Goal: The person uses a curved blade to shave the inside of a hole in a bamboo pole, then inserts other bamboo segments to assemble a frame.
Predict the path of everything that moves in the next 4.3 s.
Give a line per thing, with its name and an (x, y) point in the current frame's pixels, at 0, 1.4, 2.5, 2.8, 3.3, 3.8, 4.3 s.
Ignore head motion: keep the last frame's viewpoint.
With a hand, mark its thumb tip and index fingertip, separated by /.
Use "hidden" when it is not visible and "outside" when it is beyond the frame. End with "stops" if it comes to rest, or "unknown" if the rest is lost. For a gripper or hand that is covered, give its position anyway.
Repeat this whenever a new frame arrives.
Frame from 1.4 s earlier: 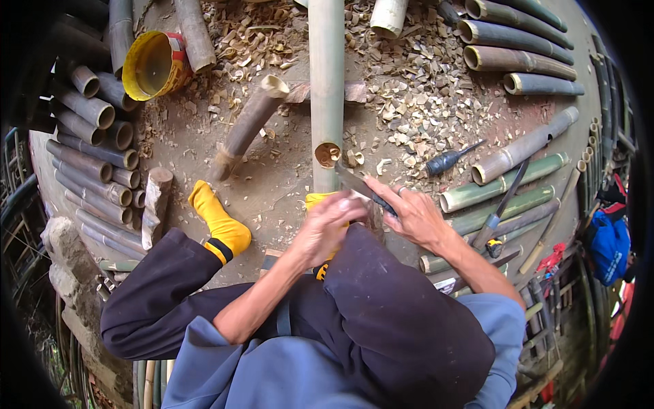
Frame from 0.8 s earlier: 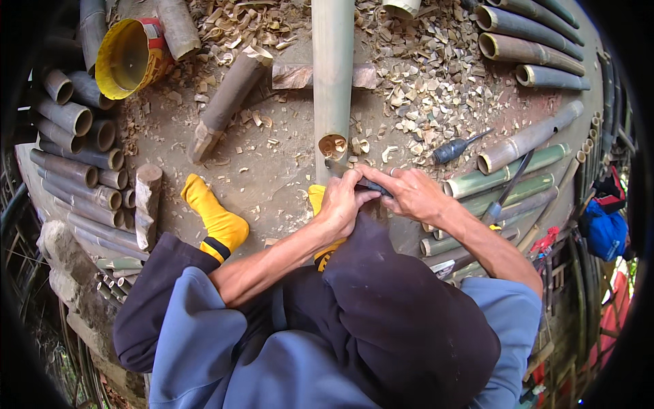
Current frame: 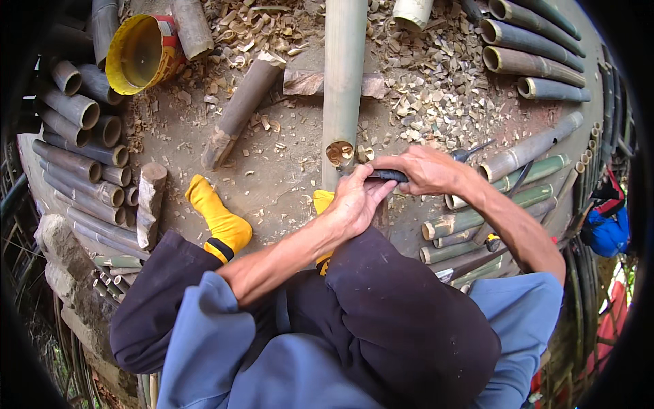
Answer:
curved knife with black wrapped handle: (374, 174) (268, 154) (281, 150) (348, 122) (381, 168) (481, 136) (478, 145)
short brown bamboo segment: (241, 110) (241, 110) (241, 110) (241, 110) (241, 110) (244, 110) (339, 162)
left hand: (370, 164)/(383, 165) (244, 174)/(250, 156) (244, 160)/(251, 137) (296, 97)/(305, 89) (325, 220)/(314, 173) (252, 156)/(255, 133) (349, 188)/(353, 126)
right hand: (398, 184)/(375, 167) (286, 172)/(274, 148) (294, 154)/(281, 134) (318, 131)/(330, 103) (356, 173)/(382, 116) (445, 149)/(464, 133) (346, 236)/(353, 186)

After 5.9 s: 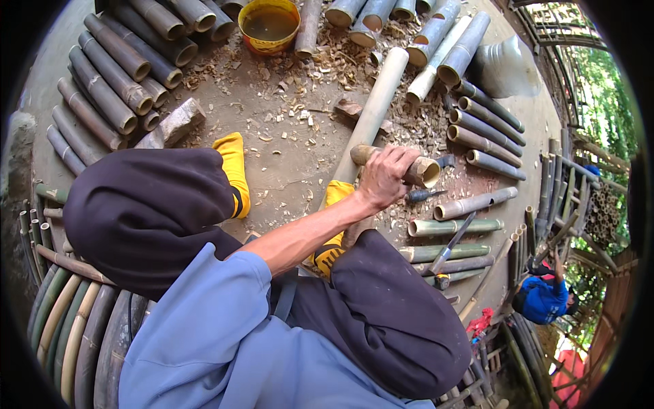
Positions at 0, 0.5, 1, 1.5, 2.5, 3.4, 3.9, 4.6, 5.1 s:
long pale green bamboo pole with hole: (365, 133) (365, 133) (365, 133) (365, 133) (348, 154) (395, 44) (419, 41) (353, 127) (356, 147)
short brown bamboo segment: (396, 165) (393, 164) (398, 162) (408, 171) hidden (425, 270) (428, 271) (424, 269) (445, 295)
thick wooden club mallet: hidden (434, 193) (373, 225) (385, 218) stops
left hand: (409, 183)/(417, 153) (404, 182)/(415, 154) (371, 171)/(383, 129) (378, 173)/(385, 151) (333, 191)/(325, 179) outside (447, 8)/outside (350, 181)/(331, 154) (343, 203)/(333, 183)
right hand: (385, 232)/(402, 221) (401, 235)/(453, 215) (370, 247)/(400, 236) (396, 163)/(404, 158) (403, 267)/(406, 268) (406, 260)/(412, 260) (410, 260)/(415, 261) (406, 258)/(411, 260) (443, 284)/(446, 283)

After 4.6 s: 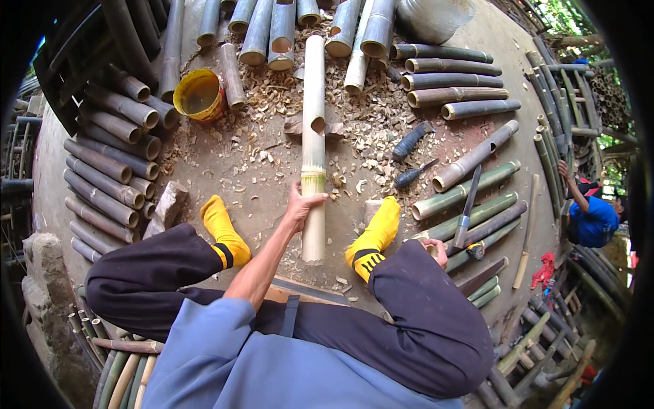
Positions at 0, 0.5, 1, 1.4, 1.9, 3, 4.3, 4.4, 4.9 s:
long pale green bamboo pole with hole: (314, 145) (327, 163) (320, 136) stops
short brown bamboo segment: (430, 249) (459, 265) (371, 160) (358, 156) (345, 145) (355, 147) (364, 144) (357, 141) (348, 155)
thick wooden club mallet: (372, 212) (372, 212) (372, 212) (372, 212) (372, 212) (441, 163) (382, 210) (369, 207) (369, 207)
long gray-brown bamboo pole with hole: (478, 154) (478, 154) (478, 154) (478, 154) (478, 154) (478, 154) (478, 154) (478, 154) (473, 168)
left hand: (327, 196)/(305, 178) (337, 217)/(322, 203) (306, 190)/(302, 178) (380, 171)/(376, 134) (370, 153)/(357, 129) (392, 151)/(387, 127) (373, 153)/(369, 129) (370, 151)/(366, 128) (375, 163)/(375, 138)
right hand: (419, 245)/(426, 244) (461, 257)/(465, 254) (418, 154)/(421, 151) (385, 151)/(387, 145) (376, 114)/(382, 87) (423, 197)/(461, 157) (393, 219)/(411, 204) (404, 206)/(419, 196) (473, 177)/(461, 169)

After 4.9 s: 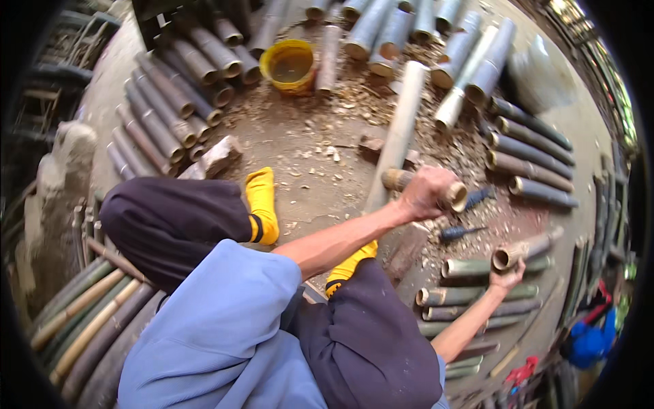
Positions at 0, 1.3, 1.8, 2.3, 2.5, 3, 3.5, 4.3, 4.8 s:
thick wooden club mallet: (406, 254) (406, 254) (406, 254) (406, 254) (435, 245) (550, 201) (485, 176) (482, 177) (514, 185)
long gray-brown bamboo pole with hole: (526, 248) (484, 189) (487, 190) (471, 180) (470, 180) (471, 176) (457, 180) (449, 177) (460, 174)
left hand: (446, 206)/(456, 182) (463, 271)/(465, 248) (464, 268)/(464, 253) (454, 272)/(453, 248) (452, 271)/(454, 249) (456, 272)/(456, 257) (450, 274)/(453, 254) (444, 272)/(450, 254) (444, 268)/(450, 251)
right hand: (522, 257)/(515, 243) (425, 305)/(436, 278) (587, 240)/(602, 214) (427, 285)/(439, 280) (419, 285)/(433, 278) (504, 238)/(545, 216) (487, 238)/(523, 188) (479, 246)/(521, 187) (482, 234)/(531, 207)

